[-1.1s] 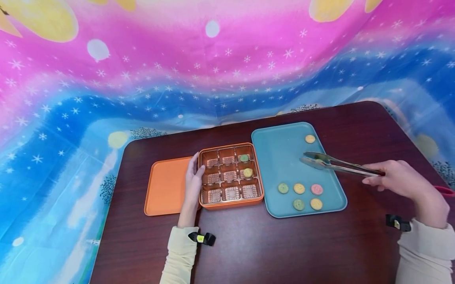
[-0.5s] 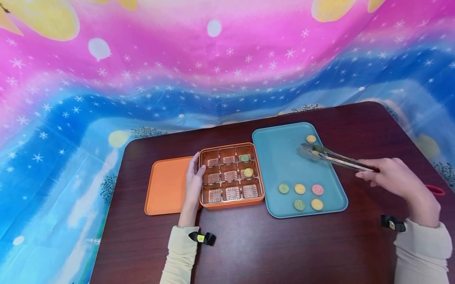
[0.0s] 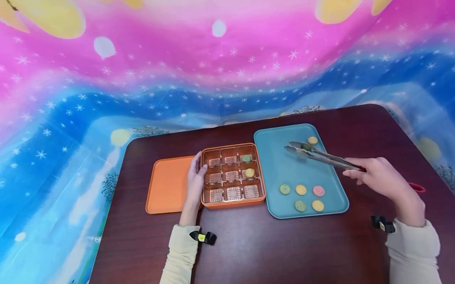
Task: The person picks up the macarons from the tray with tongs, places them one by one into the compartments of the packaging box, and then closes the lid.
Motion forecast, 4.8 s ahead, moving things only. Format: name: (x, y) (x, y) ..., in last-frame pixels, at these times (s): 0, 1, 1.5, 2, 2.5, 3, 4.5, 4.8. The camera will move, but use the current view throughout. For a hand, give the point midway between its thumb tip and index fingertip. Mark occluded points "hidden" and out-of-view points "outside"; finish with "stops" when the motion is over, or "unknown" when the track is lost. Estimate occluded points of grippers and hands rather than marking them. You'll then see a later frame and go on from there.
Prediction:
metal tongs with red handle: (344, 163) (306, 167) (299, 170) (293, 177) (290, 181) (288, 181) (334, 153) (337, 155)
green macaron: (306, 148) (266, 160) (259, 167) (254, 176) (251, 182) (250, 182) (252, 191) (252, 191)
right hand: (347, 169) (312, 171) (305, 175) (299, 181) (295, 186) (294, 186) (336, 164) (337, 161)

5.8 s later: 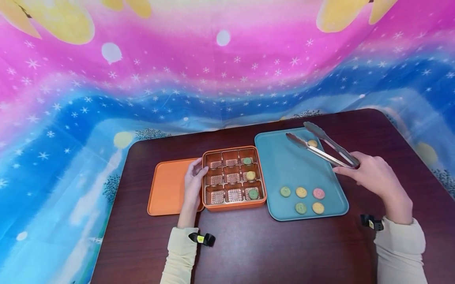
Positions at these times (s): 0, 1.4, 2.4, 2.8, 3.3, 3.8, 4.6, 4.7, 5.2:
metal tongs with red handle: (343, 159) (346, 161) (347, 164) (357, 167) (358, 168) (356, 167) (353, 165) (353, 165) (345, 160)
yellow macaron: (312, 144) (312, 144) (305, 148) (304, 149) (304, 149) (303, 149) (299, 146) (298, 146) (289, 141)
right hand: (343, 166) (345, 168) (346, 172) (356, 175) (358, 176) (356, 175) (353, 170) (352, 170) (344, 164)

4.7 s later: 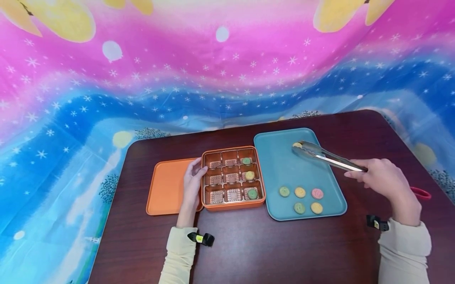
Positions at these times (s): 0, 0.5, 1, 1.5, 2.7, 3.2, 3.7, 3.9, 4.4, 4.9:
metal tongs with red handle: (351, 165) (343, 160) (327, 157) (310, 157) (285, 161) (282, 162) (281, 162) (285, 158) (302, 154) (308, 156)
yellow macaron: (297, 146) (288, 141) (271, 141) (254, 144) (231, 156) (229, 157) (231, 162) stops
right hand: (350, 170) (343, 164) (327, 160) (310, 160) (285, 164) (282, 166) (282, 165) (284, 162) (298, 158) (309, 163)

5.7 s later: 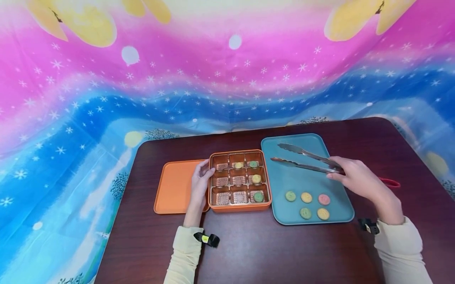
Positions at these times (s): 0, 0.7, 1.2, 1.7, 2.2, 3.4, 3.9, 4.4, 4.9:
metal tongs with red handle: (328, 166) (350, 182) (365, 189) (377, 194) (377, 191) (357, 173) (346, 168) (331, 166) (318, 165)
pink macaron: (324, 200) (324, 200) (324, 200) (324, 200) (329, 195) (312, 163) (302, 156) (288, 156) (274, 157)
right hand: (330, 170) (354, 184) (372, 192) (383, 197) (383, 195) (359, 179) (345, 169) (330, 166) (315, 166)

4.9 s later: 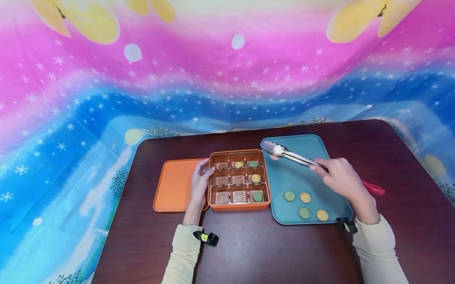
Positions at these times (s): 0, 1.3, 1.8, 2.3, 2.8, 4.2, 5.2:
metal tongs with red handle: (317, 166) (281, 174) (279, 175) (279, 175) (279, 176) (285, 172) (313, 163)
pink macaron: (274, 157) (242, 173) (240, 174) (240, 175) (240, 176) (236, 180) (236, 180)
right hand: (314, 167) (281, 179) (278, 181) (278, 181) (277, 181) (280, 176) (310, 167)

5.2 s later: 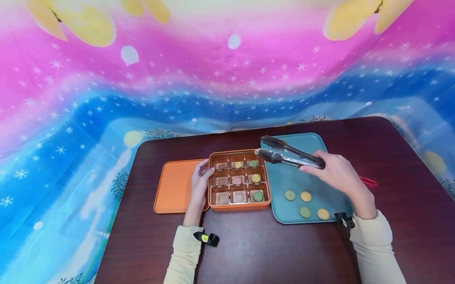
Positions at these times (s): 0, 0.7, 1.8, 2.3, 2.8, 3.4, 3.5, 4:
metal tongs with red handle: (313, 162) (325, 169) (337, 175) (342, 180) (345, 183) (348, 187) (349, 187) (355, 191)
right hand: (310, 166) (322, 172) (335, 181) (339, 185) (341, 189) (345, 190) (346, 190) (353, 195)

